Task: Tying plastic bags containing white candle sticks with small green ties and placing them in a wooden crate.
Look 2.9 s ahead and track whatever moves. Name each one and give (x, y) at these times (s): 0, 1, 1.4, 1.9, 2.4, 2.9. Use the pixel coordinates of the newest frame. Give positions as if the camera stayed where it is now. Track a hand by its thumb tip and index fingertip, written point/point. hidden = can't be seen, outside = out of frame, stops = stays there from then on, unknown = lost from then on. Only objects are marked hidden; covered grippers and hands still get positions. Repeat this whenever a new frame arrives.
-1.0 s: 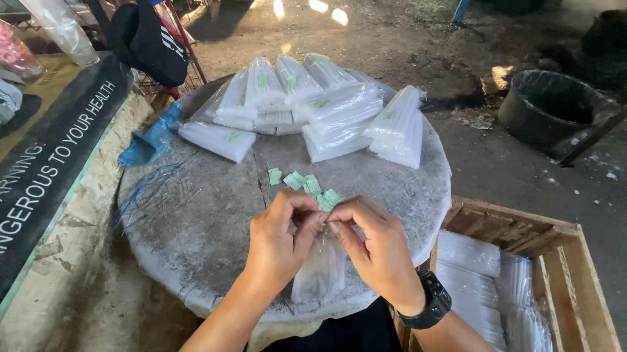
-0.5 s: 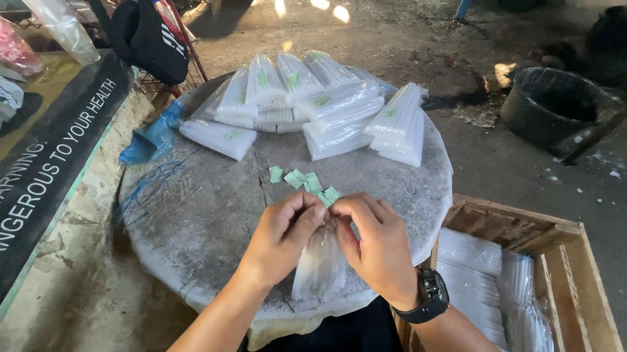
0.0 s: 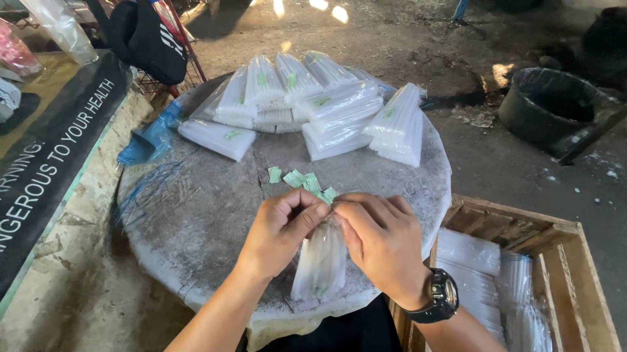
clear plastic bag of white candles: (320, 261) (327, 246) (322, 262) (309, 257) (306, 254) (225, 139)
left hand: (326, 207)/(325, 218) (345, 271)/(323, 232) (335, 291)/(311, 257) (295, 266)/(307, 256) (300, 263)/(295, 249) (219, 137)/(215, 145)
right hand: (340, 213)/(338, 212) (404, 268)/(394, 281) (415, 281)/(406, 293) (324, 269)/(323, 245) (337, 253)/(328, 244) (330, 262)/(332, 275)

